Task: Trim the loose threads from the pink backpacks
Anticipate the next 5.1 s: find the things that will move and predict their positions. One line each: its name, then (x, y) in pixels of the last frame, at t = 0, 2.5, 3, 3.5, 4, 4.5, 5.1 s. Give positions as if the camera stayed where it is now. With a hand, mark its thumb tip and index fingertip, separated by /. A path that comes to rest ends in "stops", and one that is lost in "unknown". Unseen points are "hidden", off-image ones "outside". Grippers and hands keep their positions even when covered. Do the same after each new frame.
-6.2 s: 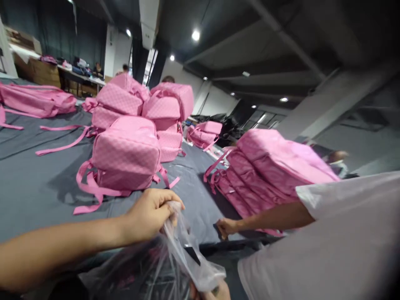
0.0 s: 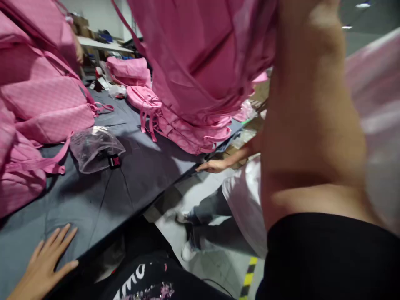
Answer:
pink backpack: hidden hidden (93, 232) (74, 260) (99, 233) (104, 231) (94, 220)
green marker pen: hidden (174, 210) (163, 213) (125, 234) (145, 213) (148, 219) (152, 189)

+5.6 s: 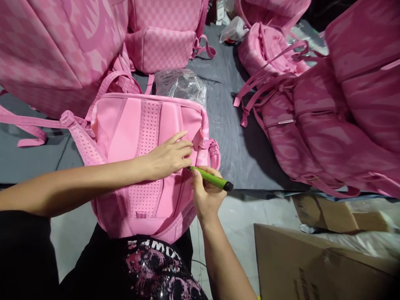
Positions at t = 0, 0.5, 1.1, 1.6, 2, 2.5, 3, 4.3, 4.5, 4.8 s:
pink backpack: (150, 167) (149, 164) (149, 161) (149, 163) (147, 175) hidden (146, 247) (152, 202) stops
green marker pen: (211, 178) (213, 175) (213, 170) (214, 171) (225, 196) hidden (179, 220) (167, 128) (164, 138) (178, 170)
left hand: (186, 163)/(185, 163) (187, 161)/(183, 163) (186, 159)/(181, 162) (185, 160)/(181, 162) (187, 178)/(177, 179) unknown
right hand: (196, 170)/(200, 169) (197, 168)/(199, 168) (198, 165)/(199, 168) (198, 165)/(198, 167) (205, 187)/(205, 184) unknown

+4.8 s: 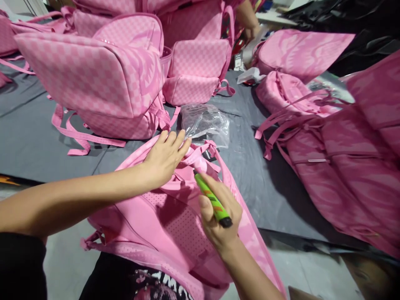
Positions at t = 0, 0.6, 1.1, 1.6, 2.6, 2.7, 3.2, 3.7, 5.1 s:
pink backpack: (178, 223) (173, 222) (172, 219) (176, 218) (175, 218) (176, 220) (180, 227) (185, 230) (184, 221)
green marker pen: (212, 198) (197, 190) (188, 186) (190, 186) (189, 185) (191, 186) (187, 190) (178, 185) (165, 183)
left hand: (175, 166)/(189, 140) (176, 164)/(189, 141) (177, 160)/(189, 141) (177, 160)/(189, 141) (175, 159)/(189, 141) (175, 159)/(188, 141) (158, 170)/(175, 129) (158, 164)/(184, 133) (145, 161)/(179, 129)
right hand: (199, 192)/(198, 174) (190, 189)/(184, 185) (185, 185)/(179, 181) (183, 183)/(180, 180) (183, 184)/(177, 178) (183, 185)/(178, 178) (179, 187)/(174, 180) (173, 186)/(168, 175) (160, 184)/(157, 173)

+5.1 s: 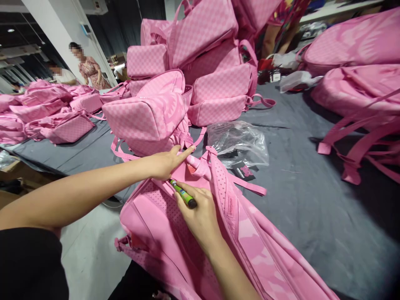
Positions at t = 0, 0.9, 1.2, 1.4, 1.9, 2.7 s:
pink backpack: (203, 238) (200, 231) (200, 229) (199, 229) (200, 230) (190, 226)
green marker pen: (182, 193) (185, 192) (186, 193) (184, 193) (183, 192) (267, 167)
right hand: (178, 194)/(176, 184) (179, 191)/(177, 183) (180, 191)/(177, 183) (179, 191)/(176, 182) (178, 190)/(176, 183) (263, 169)/(261, 169)

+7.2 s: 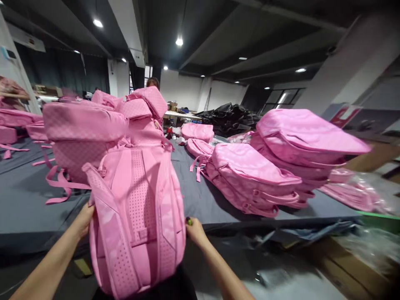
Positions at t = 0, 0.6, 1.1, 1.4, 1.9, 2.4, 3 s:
pink backpack: (138, 217) (138, 230) (139, 233) (142, 232) (143, 227) (142, 222) (140, 215)
green marker pen: (189, 221) (179, 213) (171, 227) (171, 226) (171, 226) (183, 208) (176, 203)
left hand: (102, 204)/(101, 203) (100, 215)/(93, 206) (168, 202)/(162, 199) (161, 186)/(154, 183) (158, 185)/(151, 182) (159, 207)/(157, 197) (161, 203)/(159, 203)
right hand: (189, 215)/(190, 220) (176, 216)/(178, 216) (174, 224)/(176, 222) (176, 224)/(175, 219) (172, 226)/(175, 220) (184, 195)/(176, 204) (168, 201)/(169, 203)

